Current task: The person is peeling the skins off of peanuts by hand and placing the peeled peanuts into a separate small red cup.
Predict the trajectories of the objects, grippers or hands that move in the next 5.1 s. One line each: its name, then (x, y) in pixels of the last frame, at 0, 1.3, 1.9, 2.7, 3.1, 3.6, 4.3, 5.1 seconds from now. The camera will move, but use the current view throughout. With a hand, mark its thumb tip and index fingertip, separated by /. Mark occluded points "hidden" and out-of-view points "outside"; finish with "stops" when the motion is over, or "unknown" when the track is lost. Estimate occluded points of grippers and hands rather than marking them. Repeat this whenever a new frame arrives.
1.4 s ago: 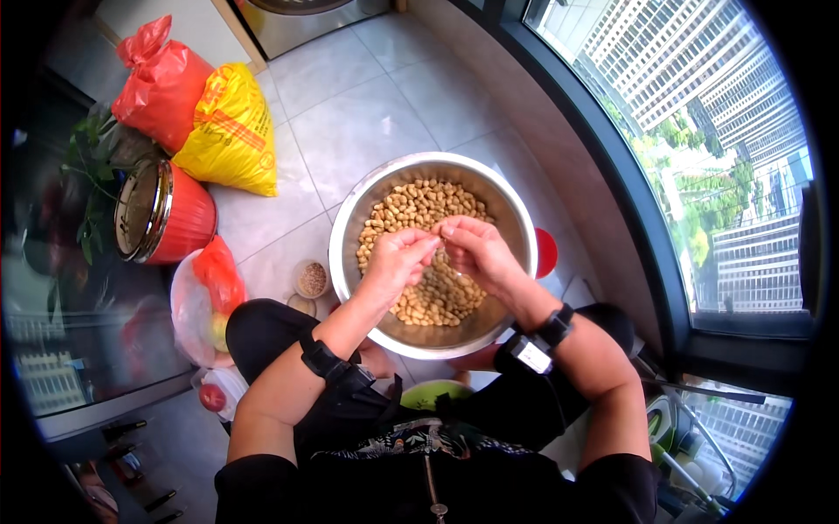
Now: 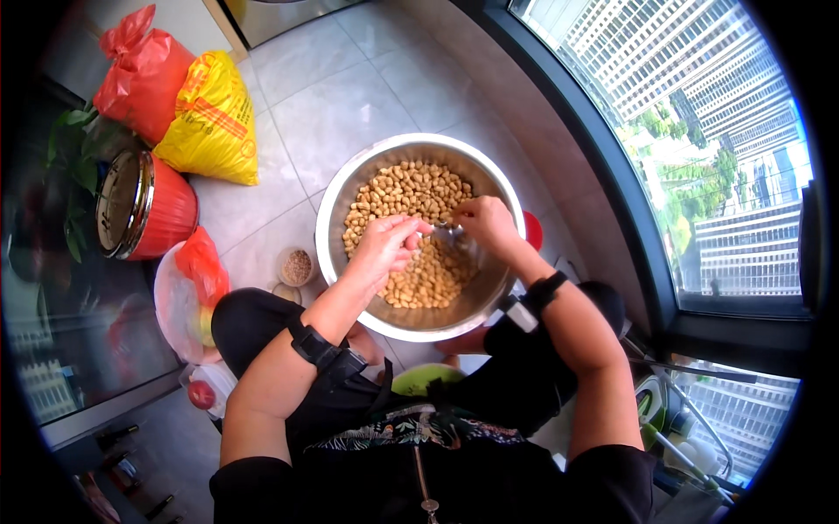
peanut in shell: (458, 216) (435, 215) (432, 209) (412, 227) (440, 215) (427, 214) hidden hidden
right hand: (460, 218)/(460, 216) (443, 203)/(440, 214) (444, 200)/(432, 213) (415, 242)/(419, 233) (453, 201)/(443, 212) (435, 214)/(432, 210) (483, 176)/(474, 183) (444, 224)/(438, 218)

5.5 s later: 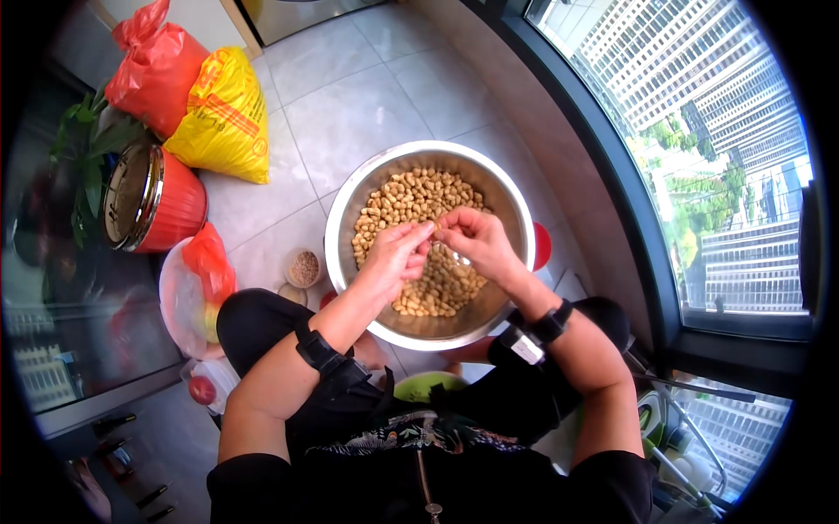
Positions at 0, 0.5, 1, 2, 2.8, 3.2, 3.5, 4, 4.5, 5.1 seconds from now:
peanut in shell: hidden hidden hidden (469, 214) (436, 231) (439, 230) (427, 234) (439, 227) (551, 203) hidden
left hand: (428, 225)/(429, 238) (424, 224)/(432, 237) (419, 222)/(430, 230) (427, 226)/(436, 239) (431, 224)/(435, 241) (431, 228)/(435, 240) (422, 226)/(432, 232) (426, 225)/(438, 232) (439, 231)/(448, 244) (435, 227)/(444, 236)
right hand: (440, 234)/(439, 232) (452, 220)/(443, 218) (442, 229)/(435, 216) (476, 211)/(474, 216) (440, 238)/(442, 235) (447, 229)/(449, 232) (437, 234)/(433, 232) (451, 225)/(451, 223) (555, 202)/(552, 207) (486, 237)/(487, 236)

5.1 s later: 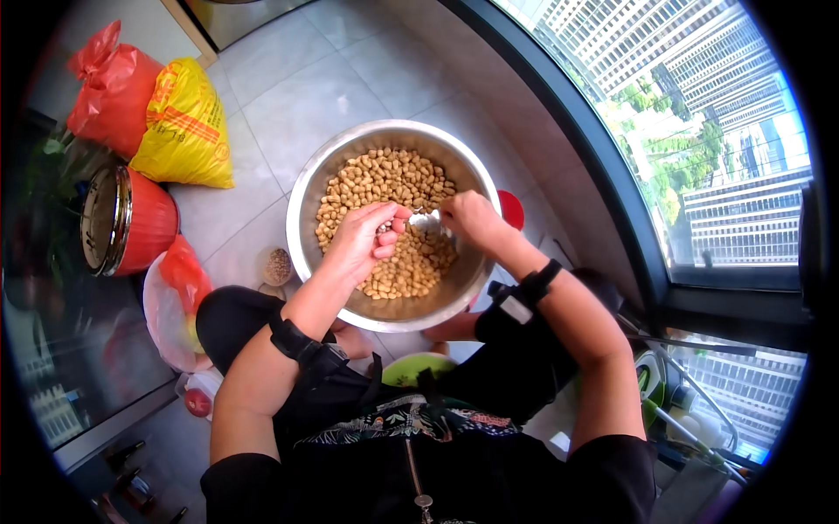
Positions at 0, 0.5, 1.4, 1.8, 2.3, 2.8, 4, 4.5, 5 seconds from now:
peanut in shell: hidden hidden hidden (393, 210) (396, 210) (387, 207) (378, 223) (375, 223) (377, 206)
left hand: (392, 206)/(403, 215) (383, 207)/(394, 218) (385, 210)/(397, 218) (388, 207)/(393, 224) (389, 206)/(396, 227) (381, 204)/(392, 216) (380, 213)/(394, 214) (380, 203)/(392, 210) (376, 200)/(388, 207)
right hand: (451, 211)/(452, 210) (436, 210)/(440, 214) (440, 226)/(444, 224) (401, 209)/(403, 210) (399, 212)/(402, 214) (397, 208)/(390, 209) (388, 225)/(390, 220) (387, 227)/(390, 219) (389, 209)/(391, 205)

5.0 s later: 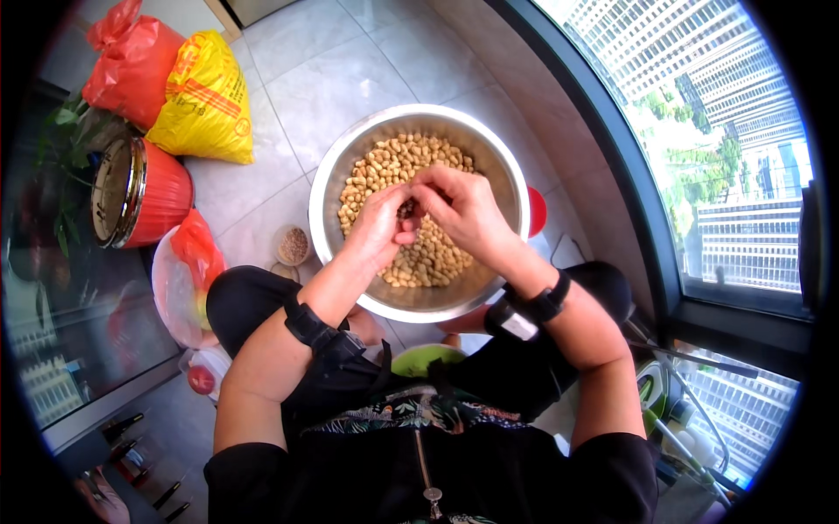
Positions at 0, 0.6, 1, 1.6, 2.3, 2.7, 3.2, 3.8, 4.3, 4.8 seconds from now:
peanut in shell: (409, 191) (427, 186) (423, 187) (453, 192) hidden hidden hidden hidden hidden hidden
peanut in shell: hidden hidden hidden hidden hidden (436, 197) (434, 202) (418, 198) (415, 199) (431, 195)
left hand: (408, 185)/(419, 193) (423, 189)/(427, 207) (416, 187)/(417, 195) (410, 201)/(416, 196) (419, 196)/(426, 205) (429, 197)/(431, 215) (426, 197)/(426, 210) (410, 191)/(418, 196) (411, 191)/(420, 199) (428, 196)/(432, 215)
right hand: (423, 195)/(425, 191) (439, 181)/(433, 189) (433, 184)/(421, 187) (464, 180)/(456, 191) (463, 219)/(468, 212) (441, 199)/(440, 204) (435, 207)/(441, 210) (428, 208)/(421, 192) (431, 198)/(428, 191) (439, 190)/(430, 192)

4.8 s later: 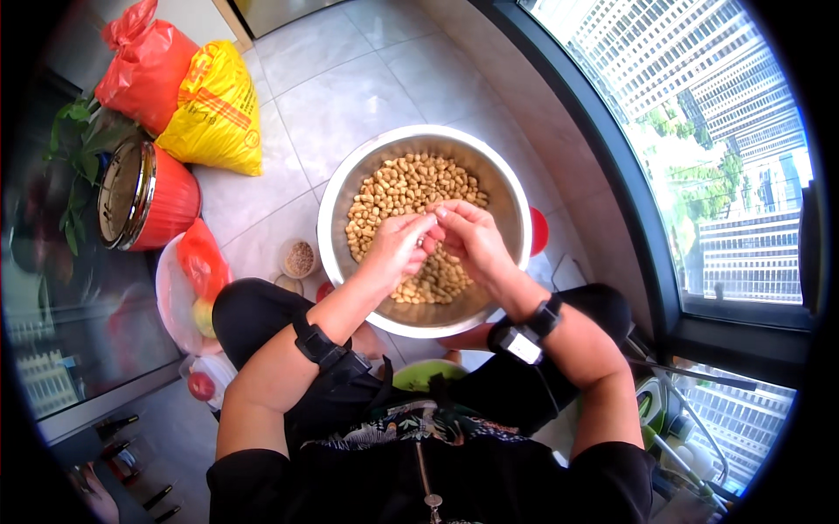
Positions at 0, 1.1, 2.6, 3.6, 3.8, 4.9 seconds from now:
left hand: (431, 215)/(434, 233) (425, 210)/(429, 217) stops
right hand: (442, 209)/(433, 212) (440, 213)/(428, 207) (476, 244)/(480, 246) (475, 247)/(479, 240) (471, 239)/(471, 231) (457, 222)/(459, 223)

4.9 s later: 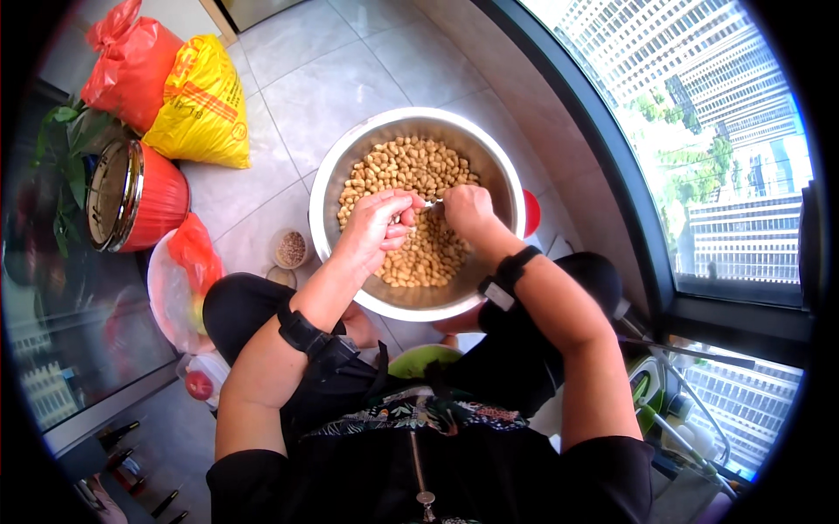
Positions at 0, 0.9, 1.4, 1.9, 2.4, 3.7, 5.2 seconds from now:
handful of shelled peanut kernels: hidden (403, 212) (370, 214) (268, 237) (291, 246) hidden hidden
peanut in shell: hidden hidden hidden hidden (450, 213) (409, 133) (400, 143)
right hand: (448, 204)/(451, 205) (538, 183)/(536, 180) (459, 217)/(461, 219) (457, 227)/(455, 225) (454, 211)/(456, 209) (420, 136)/(422, 144) (418, 168)/(419, 161)

